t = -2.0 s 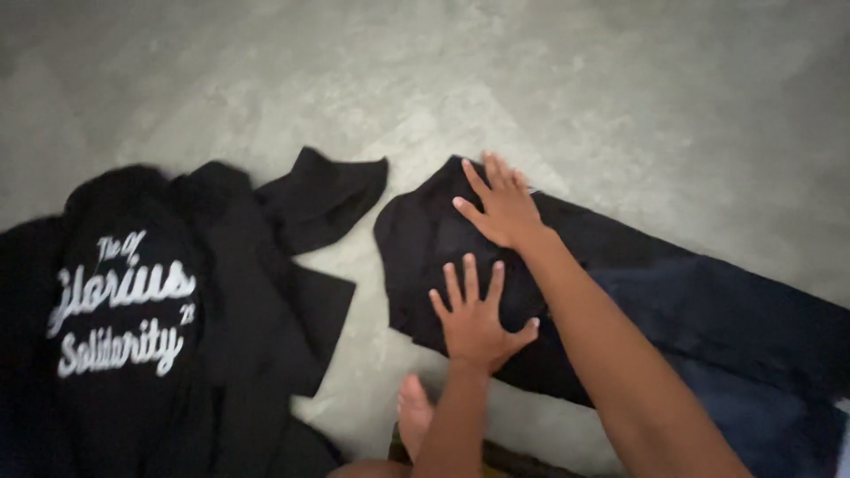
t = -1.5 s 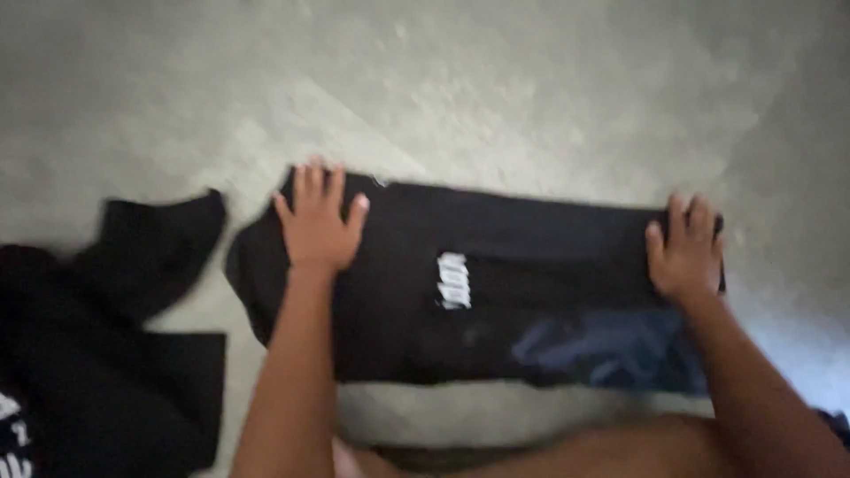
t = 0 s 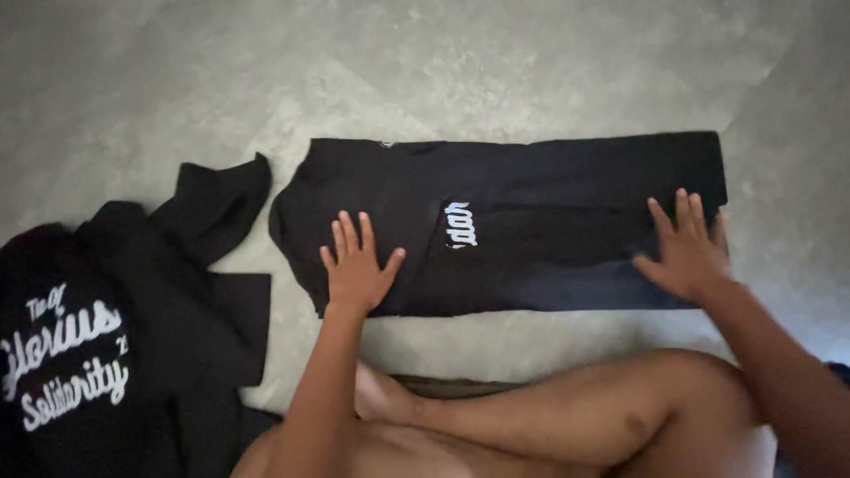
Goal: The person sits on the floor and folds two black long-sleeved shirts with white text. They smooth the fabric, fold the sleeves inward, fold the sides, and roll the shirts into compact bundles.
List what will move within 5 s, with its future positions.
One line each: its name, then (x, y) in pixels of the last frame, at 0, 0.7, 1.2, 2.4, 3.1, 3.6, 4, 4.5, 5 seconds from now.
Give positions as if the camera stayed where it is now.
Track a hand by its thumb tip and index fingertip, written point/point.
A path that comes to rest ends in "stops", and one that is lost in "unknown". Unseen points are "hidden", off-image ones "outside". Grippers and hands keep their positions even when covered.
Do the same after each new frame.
black shirt with white text: (505, 226) (508, 230) (502, 226) (489, 234) (466, 227) (465, 228) (478, 226) (438, 235) (441, 235)
left hand: (401, 250)/(361, 215) (354, 293)/(357, 268) (340, 230)/(322, 199) (443, 261)/(430, 238) (713, 199)/(725, 202) (721, 190)/(716, 195) (703, 184)/(708, 187) (545, 246)/(558, 213) (560, 236)/(528, 209)
right hand: (635, 259)/(654, 202) (402, 256)/(409, 246) (379, 242)/(362, 211) (713, 247)/(726, 248) (700, 232)/(701, 223) (703, 218)/(708, 207) (701, 222)/(704, 204) (598, 220)/(603, 205) (577, 286)/(627, 230)

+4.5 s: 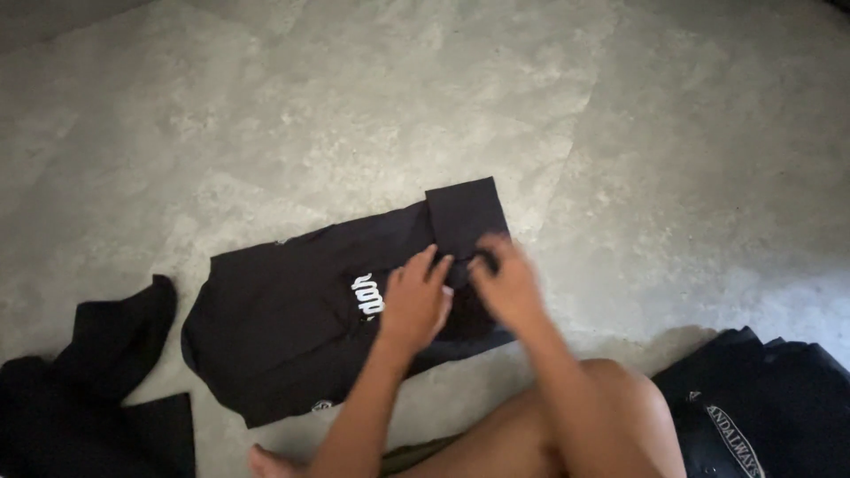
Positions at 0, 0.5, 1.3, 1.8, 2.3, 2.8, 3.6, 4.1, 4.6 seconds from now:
black shirt with white text: (359, 303) (359, 305) (371, 303) (372, 305) (370, 311) (478, 290) (394, 335) (414, 318) (436, 268)
left hand: (446, 292)/(449, 260) (457, 279)/(427, 261) (462, 313)/(448, 308) (473, 331)/(460, 333) (309, 325)/(279, 304) (337, 310)/(338, 302) (347, 318)/(378, 314) (356, 326)/(360, 338) (327, 325)/(324, 318)
right hand: (476, 260)/(481, 245) (480, 322)/(510, 261) (527, 314)/(531, 302) (511, 279)/(537, 257) (498, 256)/(512, 244) (573, 231)/(601, 191) (360, 318)/(371, 289) (366, 329)/(376, 305) (492, 270)/(502, 273)

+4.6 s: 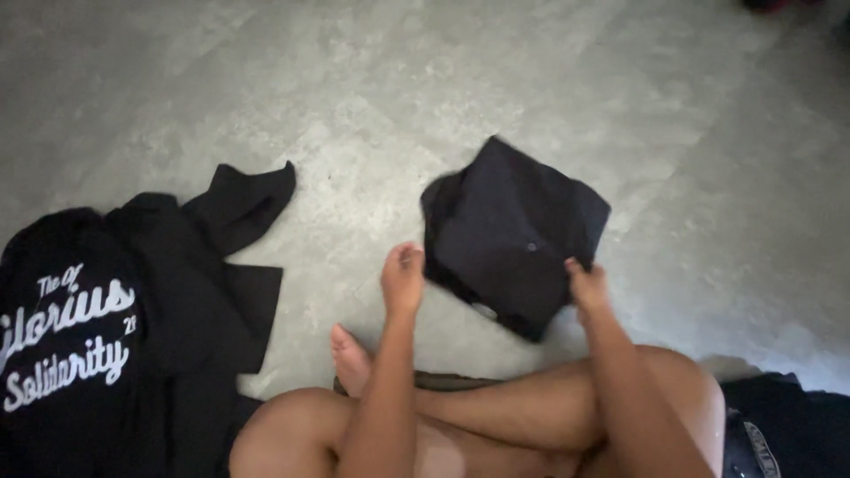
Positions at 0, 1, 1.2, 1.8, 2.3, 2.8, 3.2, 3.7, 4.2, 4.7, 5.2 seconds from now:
black shirt with white text: (511, 239) (492, 287) (493, 286) (494, 285) (493, 277) (494, 272) (491, 277) (501, 290) (654, 237) (517, 293) (494, 297)
left hand: (418, 249)/(410, 246) (427, 235)/(419, 238) (427, 227)/(419, 234) (421, 231)/(420, 236) (431, 218)/(424, 219) (469, 241)/(451, 212) (426, 248)/(400, 233) (415, 275)/(401, 274) (438, 283)/(441, 287) (455, 293)/(438, 295) (413, 271)/(395, 268)
right hand: (564, 255)/(567, 263) (548, 237)/(562, 227) (548, 231)/(563, 219) (573, 219)/(569, 225) (560, 227)/(566, 222) (522, 235)/(540, 211) (544, 250)/(573, 234) (547, 284)/(552, 272) (569, 255)/(577, 235) (568, 265)/(589, 245) (537, 274)/(558, 265)

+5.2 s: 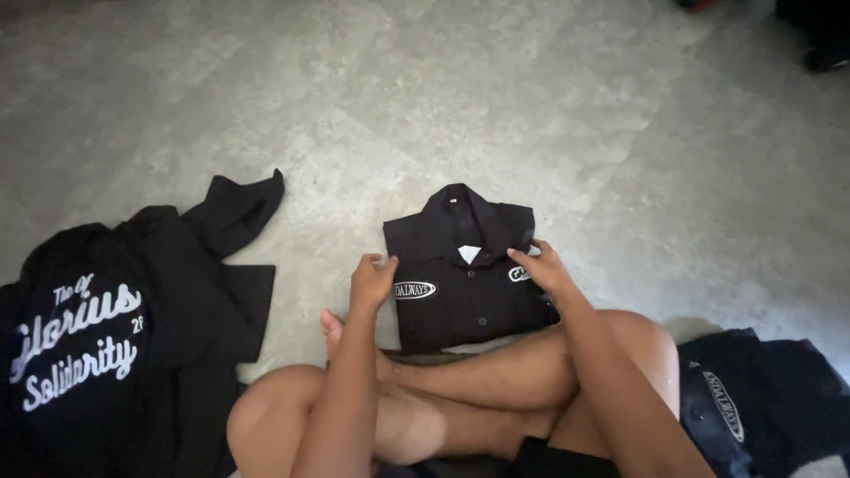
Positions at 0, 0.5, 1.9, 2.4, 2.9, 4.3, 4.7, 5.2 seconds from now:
black shirt with white text: (467, 274) (468, 281) (426, 315) (293, 357) (503, 367) (784, 405) stops
left hand: (394, 258)/(379, 259) (385, 258)/(385, 262) (368, 305)/(351, 314) outside/(101, 451) (397, 389)/(383, 351) outside outside outside
right hand: (506, 250)/(528, 244) (518, 242)/(527, 242) (442, 292)/(464, 298) (359, 394)/(363, 349) (535, 431)/(538, 421) outside outside (221, 332)/(241, 287)

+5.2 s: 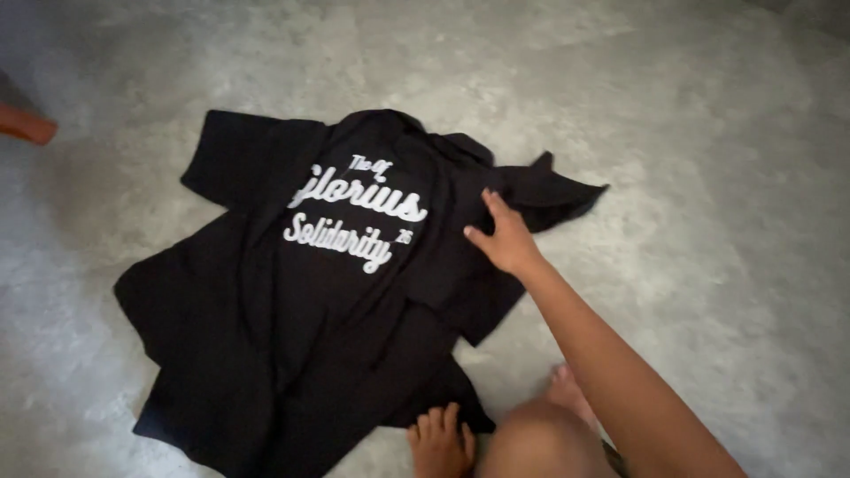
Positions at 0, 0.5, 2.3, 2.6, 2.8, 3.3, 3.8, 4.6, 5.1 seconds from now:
black shirt with white text: (319, 285) (311, 285) (645, 203) (676, 193) (657, 199) (660, 192) (701, 179) (712, 157) (734, 154)
left hand: (466, 428)/(454, 406) (470, 390)/(455, 372) unknown
right hand: (467, 230)/(485, 192) (393, 270)/(386, 270) outside/(847, 199) outside (809, 219)/(816, 207) (723, 224)/(744, 225) (753, 196)/(796, 167) (682, 156)/(718, 116) (671, 138)/(711, 115)

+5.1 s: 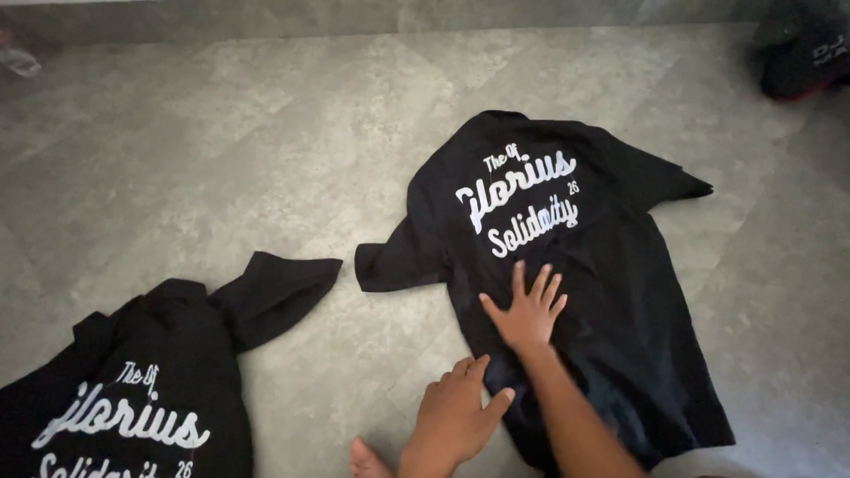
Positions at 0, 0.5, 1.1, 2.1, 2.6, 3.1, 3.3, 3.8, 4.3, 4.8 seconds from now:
black shirt with white text: (564, 285) (552, 292) (540, 310) (588, 351) (592, 361) (598, 364) (588, 353) (577, 340) (579, 333) (564, 324)
left hand: (509, 391)/(486, 358) (493, 363)/(484, 337) (426, 359)/(398, 362) (488, 415)/(470, 406) (479, 401)/(442, 389) (476, 449)/(428, 411) (450, 421)/(425, 408) (392, 402)/(390, 389) (408, 417)/(370, 390) (512, 434)/(488, 401)
right hand: (487, 289)/(526, 257) (517, 363)/(508, 313) (637, 361)/(679, 338) outside/(502, 437) outside/(505, 421) (514, 456)/(499, 441) (547, 420)/(534, 421) outside/(519, 447) (618, 411)/(613, 391) (730, 423)/(769, 394)

